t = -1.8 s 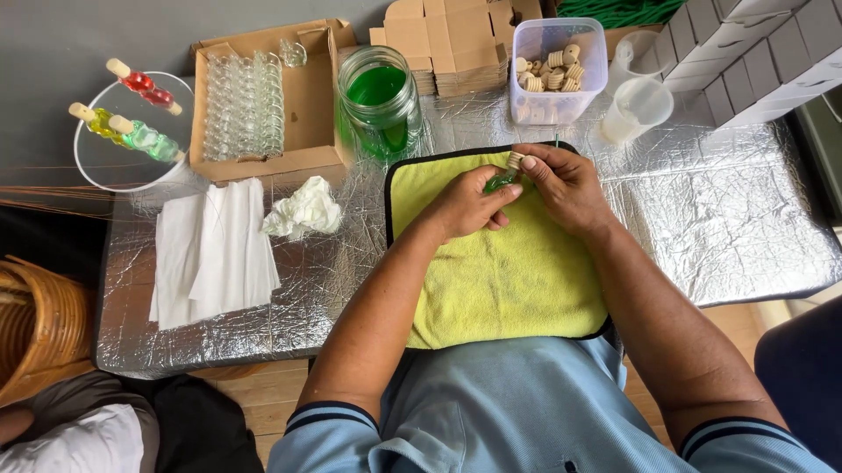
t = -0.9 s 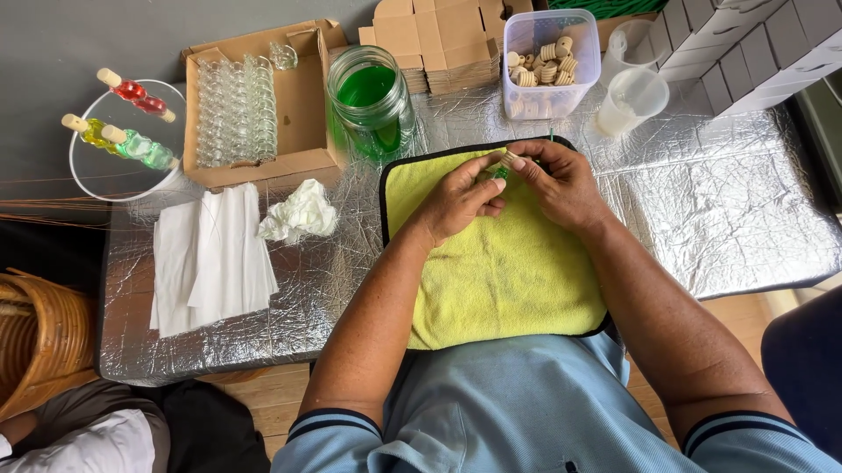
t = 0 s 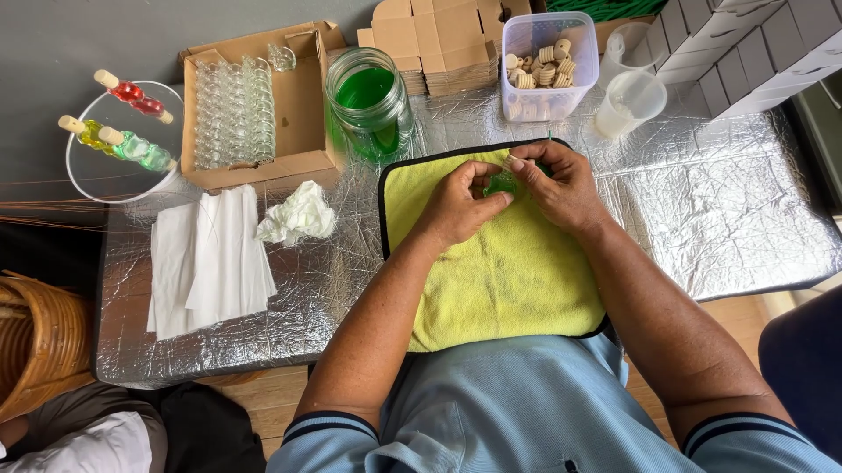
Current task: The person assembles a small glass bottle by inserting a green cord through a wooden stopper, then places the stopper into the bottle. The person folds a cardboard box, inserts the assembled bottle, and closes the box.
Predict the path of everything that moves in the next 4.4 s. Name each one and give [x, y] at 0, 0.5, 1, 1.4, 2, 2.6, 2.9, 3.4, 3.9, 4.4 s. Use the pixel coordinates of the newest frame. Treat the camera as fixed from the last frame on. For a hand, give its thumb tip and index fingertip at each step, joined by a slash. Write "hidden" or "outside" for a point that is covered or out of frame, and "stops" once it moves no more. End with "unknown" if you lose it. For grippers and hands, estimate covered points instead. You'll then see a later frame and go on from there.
left hand: [512, 196]/[497, 173] [507, 194]/[485, 185] [520, 200]/[499, 176] [518, 197]/[492, 184] [510, 198]/[492, 182] [521, 203]/[493, 188] [515, 200]/[487, 188] [504, 198]/[491, 181] [510, 197]/[490, 176] [515, 199]/[500, 167]

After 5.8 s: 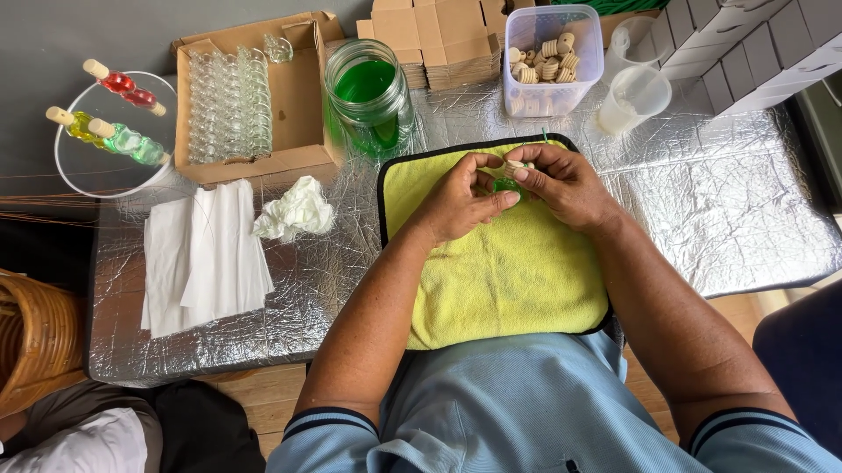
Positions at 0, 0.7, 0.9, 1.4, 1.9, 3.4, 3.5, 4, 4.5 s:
small glass bottle of green liquid: [505, 187] [498, 178] [491, 174] [489, 176] [467, 153] [477, 120] stops
wooden stopper with green cord: [513, 167] [509, 167] [506, 167] [504, 166] [470, 141] [481, 105] stops
left hand: [516, 199]/[499, 167] [513, 187]/[501, 167] [503, 183]/[493, 161] [501, 185]/[493, 166] [475, 163]/[462, 147] [472, 137]/[461, 102] [468, 141]/[455, 100] outside/[335, 17] [364, 24]/[350, 25]
right hand: [507, 171]/[502, 157] [506, 184]/[510, 144] [503, 183]/[507, 147] [499, 177]/[503, 148] [538, 147]/[536, 139] [547, 152]/[541, 138] [547, 153]/[543, 137] [542, 137]/[543, 126] [455, 67]/[452, 38]

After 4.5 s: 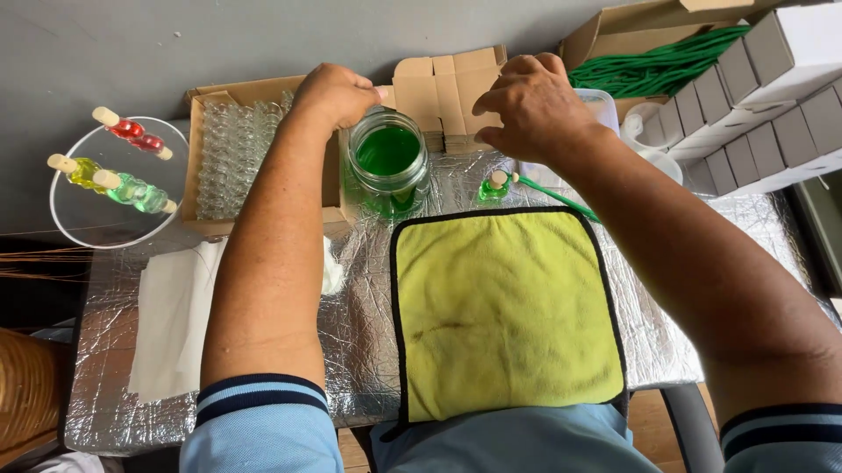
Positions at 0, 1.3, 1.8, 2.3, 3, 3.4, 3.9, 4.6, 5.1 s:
small foldable cardboard box: [449, 92] [443, 75] [485, 84] [509, 274] [496, 272] [497, 274] [500, 278] stops
left hand: [389, 94]/[374, 91] [380, 67]/[379, 70] [330, 72]/[346, 81] [464, 273]/[447, 230] [453, 270]/[458, 239] [455, 271]/[456, 239] [473, 271]/[471, 233] [481, 269]/[479, 234] [482, 269]/[480, 234]
right hand: [477, 140]/[475, 112] [489, 92]/[475, 96] [541, 87]/[537, 97] [585, 283]/[567, 270] [546, 262]/[544, 220] [539, 264]/[538, 223] [540, 264]/[537, 221] [543, 255]/[533, 238] [548, 255]/[528, 235]

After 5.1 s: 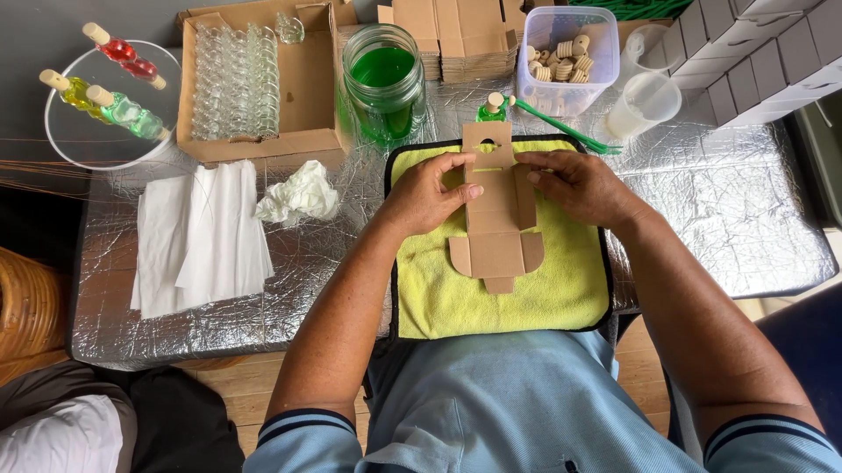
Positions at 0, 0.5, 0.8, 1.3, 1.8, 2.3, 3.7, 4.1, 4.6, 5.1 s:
left hand: [475, 190]/[474, 158] [479, 189]/[471, 148] [478, 190]/[469, 159] [477, 191]/[468, 158] [477, 188]/[455, 145] [477, 190]/[469, 156] [476, 186]/[470, 158] [475, 188]/[472, 159] [475, 175]/[470, 161] [472, 171]/[466, 163]
right hand: [541, 177]/[521, 157] [514, 176]/[505, 145] [513, 177]/[520, 129] [512, 180]/[513, 143] [515, 179]/[514, 149] [526, 161]/[519, 155] [515, 193]/[506, 156] [513, 177]/[504, 155] [504, 176]/[506, 160] [504, 171]/[508, 164]

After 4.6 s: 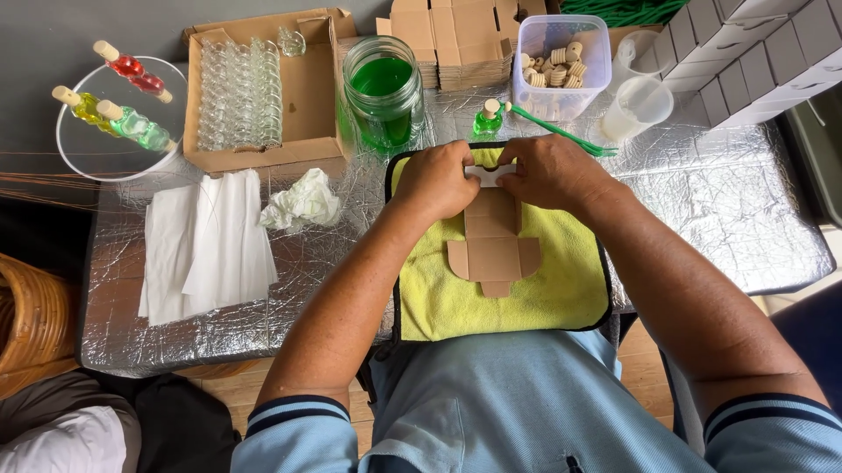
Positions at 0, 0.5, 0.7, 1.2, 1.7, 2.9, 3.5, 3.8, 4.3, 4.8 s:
small foldable cardboard box: [492, 227] [493, 228] [494, 228] [495, 227] [520, 211] [529, 199] [528, 197] [532, 198] stops
left hand: [473, 180]/[468, 166] [471, 176]/[464, 167] [470, 175]/[465, 168] [465, 172]/[464, 165] [484, 201]/[467, 212] [472, 194]/[469, 198] [471, 195]/[468, 199] [471, 204]/[466, 217] [479, 210]/[474, 224] [480, 205]/[478, 220]
right hand: [502, 180]/[503, 164] [502, 175]/[506, 168] [501, 175]/[508, 169] [502, 171]/[505, 165] [490, 173]/[478, 158] [479, 192]/[480, 196] [482, 190]/[482, 194] [483, 199]/[483, 206] [482, 205]/[490, 213] [477, 208]/[482, 217]

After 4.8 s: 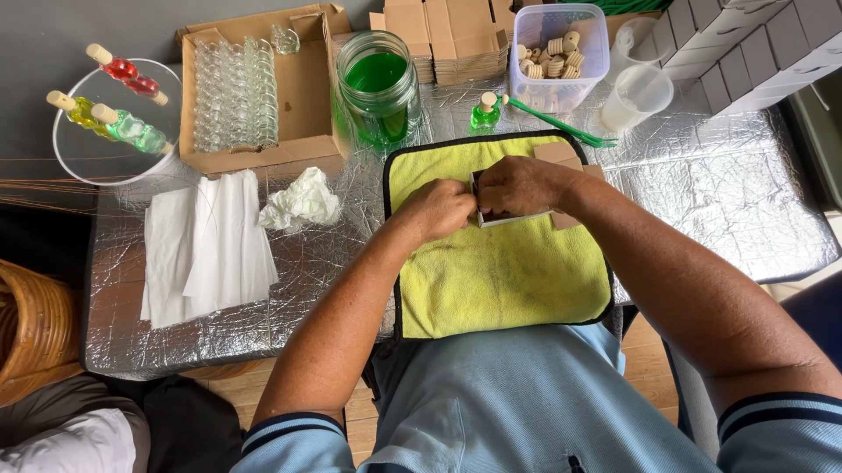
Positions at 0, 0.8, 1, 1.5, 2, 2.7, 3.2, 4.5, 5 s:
small foldable cardboard box: [535, 192] [535, 191] [535, 190] [527, 195] [504, 204] [505, 208] [507, 210] [503, 200] [504, 200]
left hand: [479, 200]/[477, 215] [478, 199]/[476, 211] [473, 198]/[473, 213] [485, 187]/[492, 165] [476, 244]/[478, 187] [493, 277]/[488, 209] [498, 273]/[493, 215] [475, 168]/[474, 150] [476, 169]/[475, 152]
right hand: [476, 203]/[482, 212] [481, 202]/[484, 211] [483, 203]/[487, 216] [549, 222]/[541, 204] [541, 214]/[535, 194] [541, 211]/[534, 192] [543, 215]/[523, 209] [545, 203]/[516, 186] [535, 177]/[522, 166]

